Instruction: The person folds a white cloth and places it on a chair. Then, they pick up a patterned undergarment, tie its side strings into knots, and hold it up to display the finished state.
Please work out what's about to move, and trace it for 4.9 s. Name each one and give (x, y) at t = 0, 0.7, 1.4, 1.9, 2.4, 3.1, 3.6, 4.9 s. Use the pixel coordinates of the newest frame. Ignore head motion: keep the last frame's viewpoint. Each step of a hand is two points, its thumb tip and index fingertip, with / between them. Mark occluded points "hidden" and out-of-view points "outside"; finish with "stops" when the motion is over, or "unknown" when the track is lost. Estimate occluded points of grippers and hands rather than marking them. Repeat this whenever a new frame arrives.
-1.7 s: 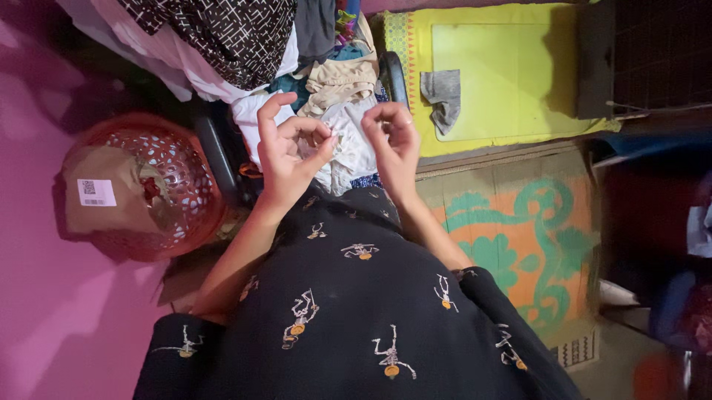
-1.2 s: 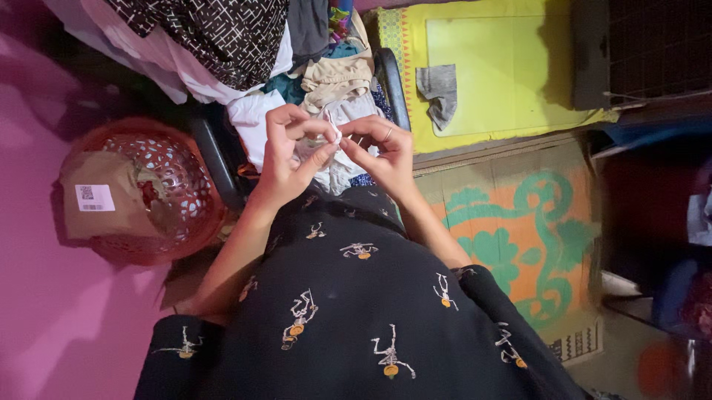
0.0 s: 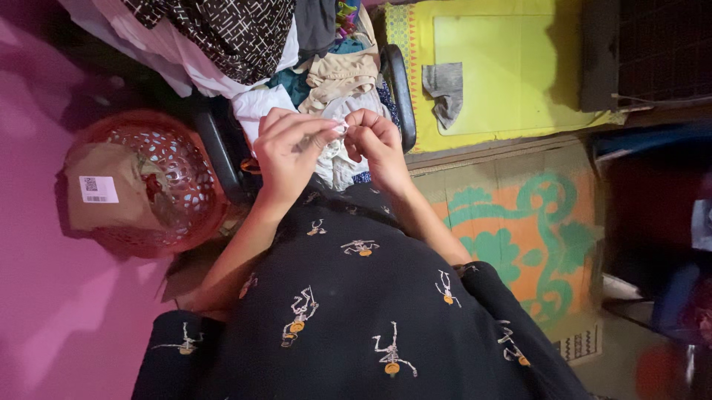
white patterned undergarment with tie strings: (336, 167) (332, 150) (326, 158) (320, 162) (332, 160) (324, 168) (325, 167) (317, 155)
left hand: (333, 134)/(328, 124) (252, 100)/(254, 95) (204, 87)/(205, 81) (299, 84)/(289, 55) (330, 147)/(332, 137) (313, 145)/(322, 112) (272, 126)/(290, 125) (278, 87)/(292, 82)
right hand: (354, 128)/(349, 129) (399, 102)/(391, 103) (356, 156)/(359, 144) (313, 133)/(309, 138) (322, 99)/(305, 93) (330, 158)/(330, 140) (382, 122)/(373, 118) (435, 78)/(415, 83)

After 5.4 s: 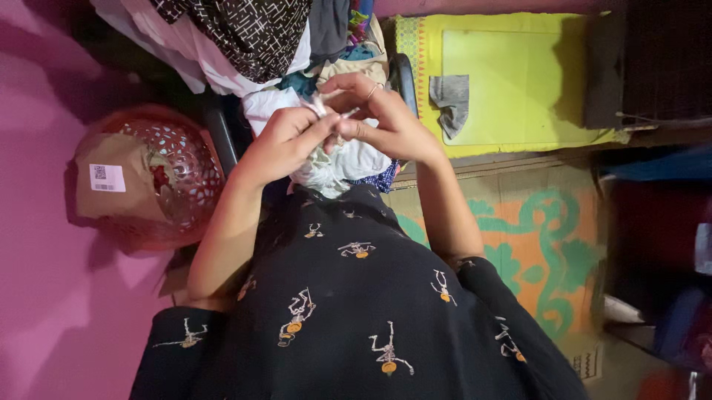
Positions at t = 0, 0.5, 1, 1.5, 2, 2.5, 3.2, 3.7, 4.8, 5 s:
white patterned undergarment with tie strings: (323, 164) (318, 168) (320, 173) (324, 182) (326, 183) (323, 183) (319, 177) (324, 179) (329, 165) (329, 168)
left hand: (333, 123)/(332, 142) (314, 122)/(312, 150) (316, 125)/(322, 130) (320, 149)/(328, 138) (321, 141)/(324, 151) (309, 139)/(317, 156) (280, 126)/(303, 137) (309, 132)/(312, 133) (309, 126)/(326, 135) (294, 115)/(309, 134)
right hand: (338, 124)/(328, 100) (332, 141)/(336, 124) (329, 168)/(329, 157) (331, 151)/(342, 147) (343, 149)/(331, 128) (365, 129)/(360, 131) (366, 137)/(369, 138) (365, 149)/(353, 158) (380, 125)/(371, 135) (393, 123)/(389, 137)

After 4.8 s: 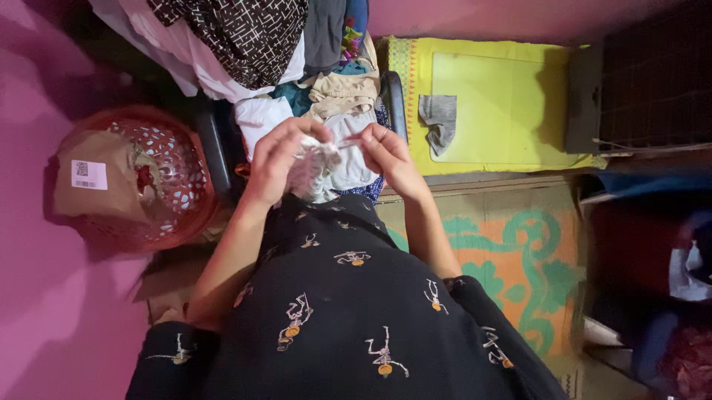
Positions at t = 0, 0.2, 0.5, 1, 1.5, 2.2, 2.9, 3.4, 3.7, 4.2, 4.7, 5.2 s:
white patterned undergarment with tie strings: (314, 172) (313, 175) (320, 182) (320, 180) (328, 181) (322, 189) (319, 182) (321, 185) (327, 182) (333, 177) (329, 179) (340, 180)
left hand: (295, 132)/(312, 142) (281, 121)/(295, 141) (312, 140)/(324, 149) (318, 140)/(324, 124) (319, 146)/(320, 131) (318, 167)/(305, 142) (327, 153)/(330, 147) (330, 161)/(332, 153) (321, 167)/(337, 155) (333, 157)/(334, 147) (327, 173)/(337, 160) (339, 177)/(348, 173)
right hand: (365, 136)/(357, 145) (377, 135)/(374, 147) (360, 133)/(350, 150) (332, 151)/(326, 136) (335, 150)/(333, 136) (327, 175)/(327, 169) (333, 164)/(337, 158) (330, 160)/(337, 138) (335, 158)/(336, 143) (349, 158)/(350, 146) (352, 158)/(361, 137) (361, 156)/(379, 146)

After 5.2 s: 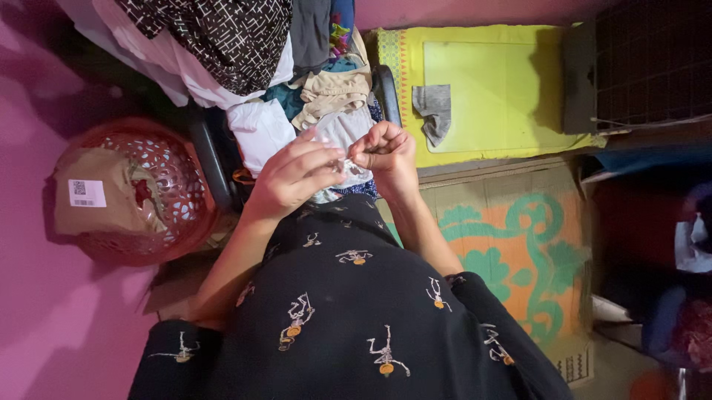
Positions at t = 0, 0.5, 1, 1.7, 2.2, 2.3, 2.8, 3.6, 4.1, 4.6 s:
white patterned undergarment with tie strings: (337, 181) (311, 182) (325, 168) (400, 206) (471, 310) (474, 318) (512, 359) (560, 350) (555, 356) (522, 331)
left hand: (335, 180)/(343, 175) (313, 172)/(310, 166) (346, 139)/(350, 144) (455, 105)/(450, 105) (492, 259)/(495, 250) (489, 256)/(488, 252) (534, 264)/(545, 251) (649, 261)/(657, 262) (645, 277)/(663, 275) (640, 235)/(649, 219)
right hand: (356, 156)/(374, 144) (371, 130)/(391, 125) (378, 120)/(381, 104) (413, 253)/(417, 251) (535, 394)/outside outside outside outside outside outside

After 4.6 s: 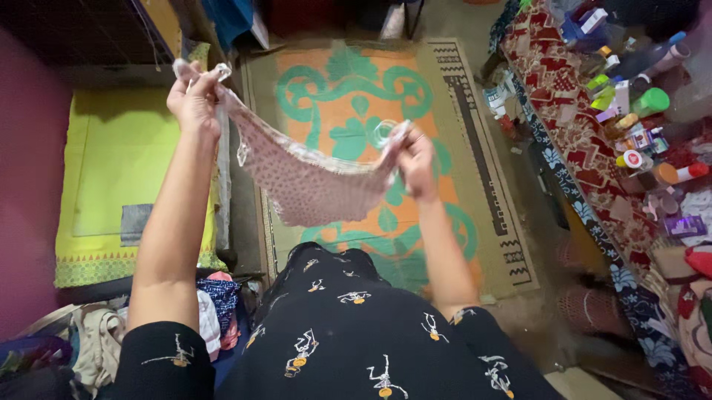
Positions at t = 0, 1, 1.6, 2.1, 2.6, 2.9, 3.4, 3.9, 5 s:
white patterned undergarment with tie strings: (315, 183) (298, 215) (329, 214) (334, 201) (336, 195) (344, 202) (347, 223) (364, 217) (323, 225)
left hand: (213, 73)/(199, 63) (316, 155)/(325, 64) (331, 164)/(343, 81) (342, 185)/(347, 150) (278, 146)/(274, 139) (239, 148)/(230, 138) (269, 206)/(281, 194) (279, 282)/(301, 273) (332, 224)/(336, 220)
right hand: (389, 145)/(389, 140) (345, 171)/(335, 152) (347, 179)/(340, 165) (355, 177)/(352, 174) (416, 152)/(418, 150) (448, 140)/(451, 140) (423, 151)/(425, 145) (415, 143)/(417, 137) (328, 227)/(330, 211)

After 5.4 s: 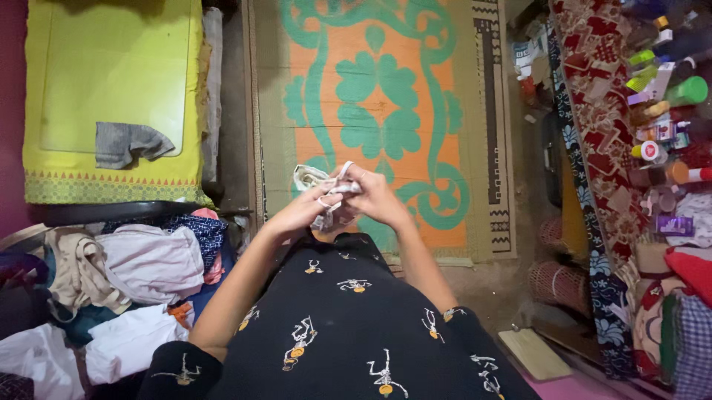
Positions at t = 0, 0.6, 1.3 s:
white patterned undergarment with tie strings: (323, 198) (306, 197) (335, 185)
left hand: (339, 196)/(350, 186) (333, 235)/(356, 191) (310, 192)/(312, 165)
right hand: (346, 200)/(340, 179) (336, 212)/(329, 196) (357, 174)/(362, 165)

